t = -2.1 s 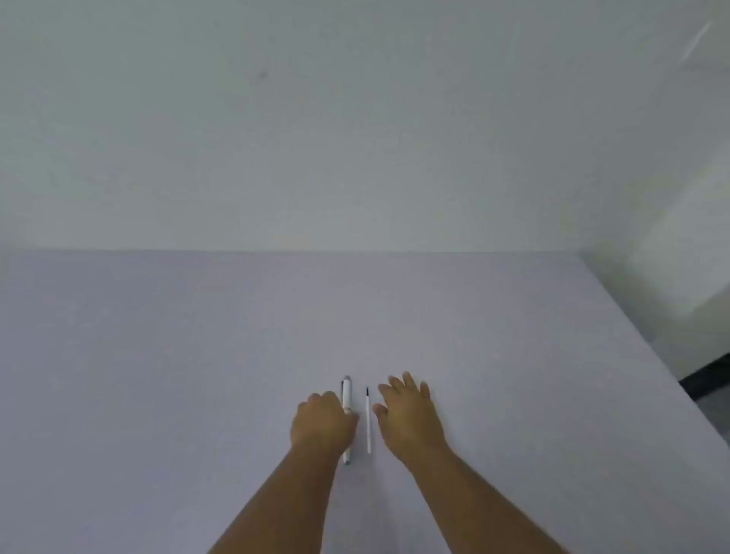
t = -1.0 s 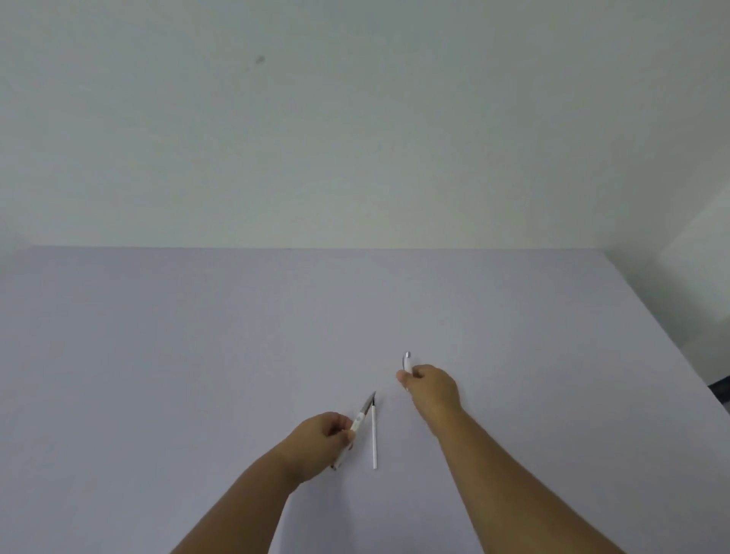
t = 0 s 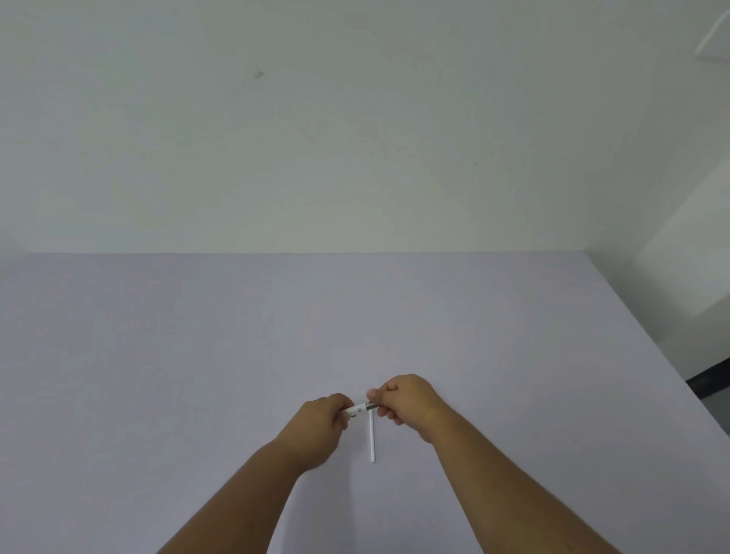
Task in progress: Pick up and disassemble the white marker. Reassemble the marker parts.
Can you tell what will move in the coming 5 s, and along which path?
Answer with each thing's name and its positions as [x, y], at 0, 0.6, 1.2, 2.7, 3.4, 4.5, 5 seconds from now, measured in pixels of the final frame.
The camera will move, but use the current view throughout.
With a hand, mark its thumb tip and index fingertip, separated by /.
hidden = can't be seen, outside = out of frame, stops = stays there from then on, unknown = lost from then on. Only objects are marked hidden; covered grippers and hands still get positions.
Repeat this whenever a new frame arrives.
white pen barrel: [349, 412] [356, 414] [355, 413] [358, 424] [342, 431] [348, 430] [332, 427]
silver pen tip section: [373, 404] [378, 407] hidden [387, 387] [385, 424] [391, 437] [391, 437]
white ink refill: [372, 432] [372, 432] [372, 432] [372, 432] [372, 432] [372, 432] [363, 408]
clear refill with dark ink: hidden hidden hidden [373, 397] [357, 408] [419, 429] [417, 421]
left hand: [343, 404]/[351, 417] [349, 404]/[359, 418] [346, 404]/[357, 416] [354, 420]/[377, 401] [340, 434]/[356, 419] [344, 435]/[354, 431] [330, 430]/[336, 428]
right hand: [368, 390]/[373, 405] [373, 405]/[375, 404] [373, 408]/[376, 408] [382, 391]/[379, 382] [385, 426]/[391, 429] [419, 406]/[431, 423] [377, 423]/[372, 419]

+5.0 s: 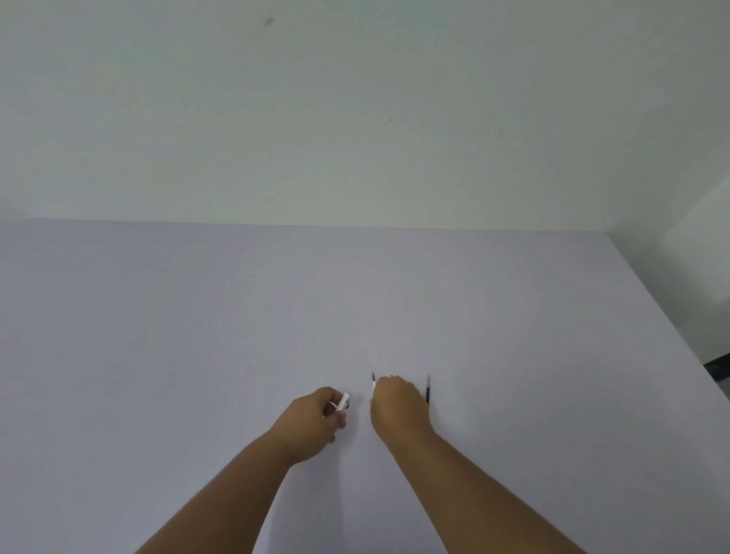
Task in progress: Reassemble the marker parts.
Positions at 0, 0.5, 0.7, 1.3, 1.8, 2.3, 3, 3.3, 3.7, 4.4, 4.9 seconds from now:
white pen barrel: [342, 404] [353, 409] [358, 405] [352, 414] [365, 412] [365, 421] [371, 415] [371, 417] [372, 419] [373, 414] [375, 404]
silver pen tip section: [402, 415] [402, 415] [399, 411] [390, 400] [389, 365] [386, 375] [395, 372] [396, 375] [394, 379] [398, 373] [397, 368]
white ink refill: [373, 386] [375, 367] [373, 376] [363, 392] [376, 389] hidden hidden hidden hidden hidden hidden
left hand: [340, 407]/[346, 405] [348, 414]/[355, 410] [355, 407]/[363, 404] [348, 417]/[359, 413] [359, 413]/[373, 411] [368, 406]/[381, 407] [371, 404]/[385, 402] [371, 405]/[385, 404] [371, 408]/[384, 406] [373, 403]/[387, 402] [373, 399]/[387, 397]
right hand: [387, 402]/[382, 397] [382, 359]/[377, 368] [374, 376]/[371, 385] [393, 396]/[392, 387] [387, 360]/[384, 357] [382, 374]/[376, 373] [378, 362]/[396, 380] [383, 363]/[396, 379] [379, 364]/[389, 380] [387, 369]/[387, 376] [387, 357]/[389, 364]

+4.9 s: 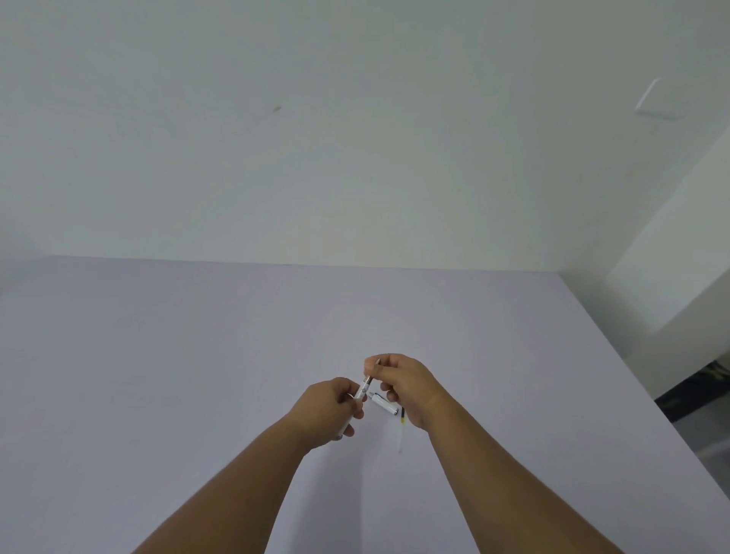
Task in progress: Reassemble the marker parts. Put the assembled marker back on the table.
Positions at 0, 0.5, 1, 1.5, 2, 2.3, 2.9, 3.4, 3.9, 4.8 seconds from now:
white pen barrel: [354, 406] [356, 395] [353, 394] [341, 415] [349, 419] [351, 413] [354, 424] [353, 427] [357, 433] [361, 438]
white pen cap with clip: [386, 404] [386, 404] [386, 404] [376, 398] [373, 354] [366, 377] [380, 358] [368, 378] [356, 391] [362, 396]
silver pen tip section: [372, 372] [368, 369] [363, 366] [348, 377] [361, 381] [357, 371] [367, 384] hidden hidden hidden
clear refill with dark ink: [403, 418] [403, 418] [403, 418] [403, 418] [403, 418] [403, 418] [403, 418] [403, 418] [401, 418] [383, 422]
left hand: [352, 400]/[364, 400] [353, 395]/[363, 393] [353, 395]/[360, 391] [343, 404]/[350, 402] [352, 409]/[361, 407] [355, 400]/[361, 399] [359, 410]/[367, 411] [358, 413]/[365, 413] [358, 422]/[355, 415] [363, 424]/[358, 424]
right hand: [364, 365]/[365, 370] [363, 357]/[364, 365] [368, 351]/[369, 363] [374, 397]/[381, 391] [378, 346]/[372, 350] [367, 366]/[362, 374] [384, 347]/[378, 353] [368, 367]/[362, 377] [407, 411]/[413, 414] [383, 414]/[386, 421]

